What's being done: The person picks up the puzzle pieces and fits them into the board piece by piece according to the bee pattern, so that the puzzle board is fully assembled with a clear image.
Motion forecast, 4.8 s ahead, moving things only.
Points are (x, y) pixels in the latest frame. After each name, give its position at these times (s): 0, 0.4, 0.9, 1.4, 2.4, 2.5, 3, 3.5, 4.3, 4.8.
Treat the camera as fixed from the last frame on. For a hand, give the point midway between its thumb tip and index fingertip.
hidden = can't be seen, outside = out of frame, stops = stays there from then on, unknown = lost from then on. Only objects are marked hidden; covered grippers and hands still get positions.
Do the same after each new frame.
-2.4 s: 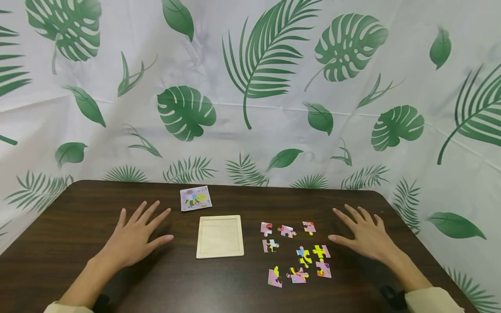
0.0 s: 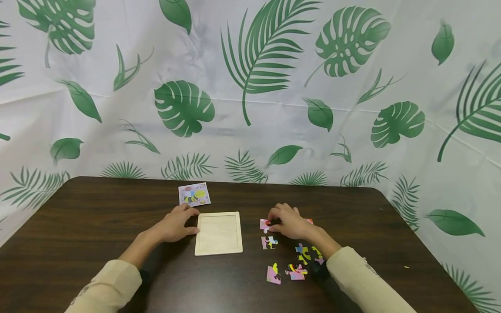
pink corner puzzle piece with red patch: (265, 224) (265, 224) (265, 225) (263, 221) (230, 227) (227, 228) (219, 226) (212, 223) stops
right hand: (271, 226) (271, 226) (271, 226) (270, 223) (236, 227) (235, 228) (226, 227) (218, 224) stops

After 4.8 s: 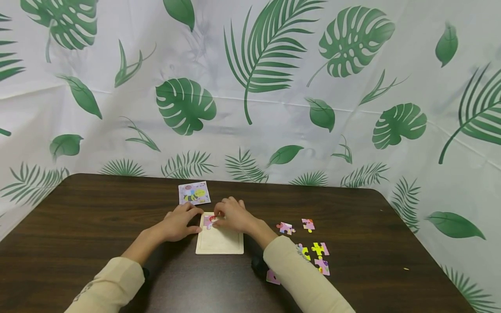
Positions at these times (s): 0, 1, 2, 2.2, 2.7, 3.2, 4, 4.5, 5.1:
right hand: (217, 222) (216, 222) (240, 214) (251, 212) (281, 221) (290, 229) stops

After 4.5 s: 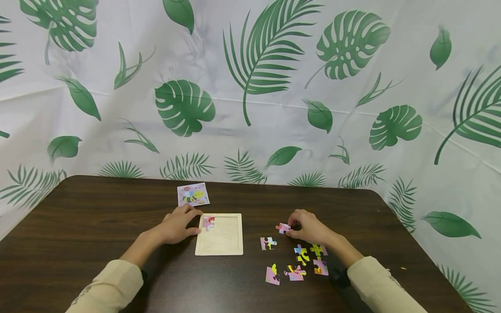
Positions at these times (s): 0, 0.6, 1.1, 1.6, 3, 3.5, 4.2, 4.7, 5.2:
pink edge puzzle piece with red tab: (284, 228) (284, 228) (284, 228) (284, 228) (272, 220) (256, 219) (229, 222) (222, 222) (220, 221)
right hand: (291, 230) (291, 231) (291, 231) (290, 230) (278, 222) (262, 221) (236, 223) (228, 223) (226, 223)

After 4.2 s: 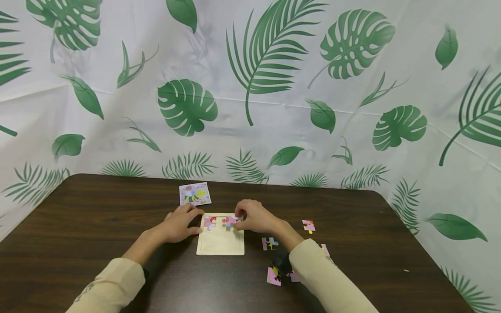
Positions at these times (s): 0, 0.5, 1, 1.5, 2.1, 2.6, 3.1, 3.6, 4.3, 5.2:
pink edge puzzle piece with red tab: (231, 222) (224, 222) stops
right hand: (238, 222) (230, 223) (227, 223) (227, 224) (227, 223) (226, 224) (226, 223) (226, 223) (227, 223) (236, 220)

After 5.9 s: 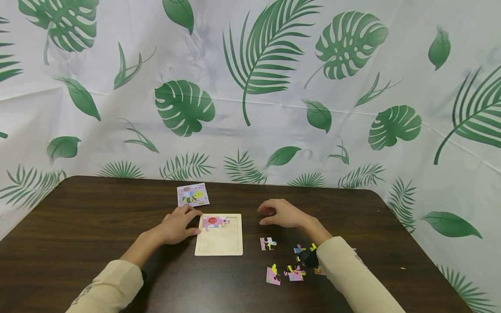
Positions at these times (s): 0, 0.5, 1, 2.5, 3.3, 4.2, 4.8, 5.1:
pink corner puzzle piece with yellow tab: (307, 225) (307, 225) (307, 225) (306, 226) (307, 225) (307, 224) (302, 222) (298, 220)
right hand: (262, 217) (293, 218) (311, 222) (311, 225) (312, 225) (312, 225) (307, 223) (303, 221)

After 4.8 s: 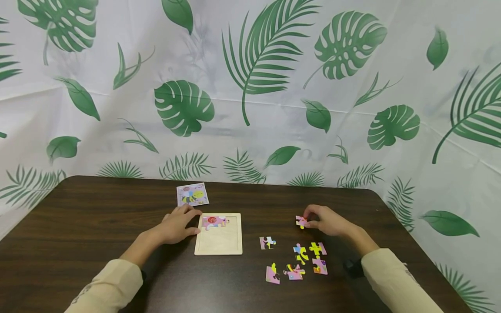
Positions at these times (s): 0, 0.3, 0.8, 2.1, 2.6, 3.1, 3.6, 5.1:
pink corner puzzle piece with yellow tab: (301, 221) (298, 219) (287, 216) (244, 218) (235, 221) (232, 221) stops
right hand: (307, 223) (302, 221) (292, 217) (249, 219) (240, 221) (238, 223) stops

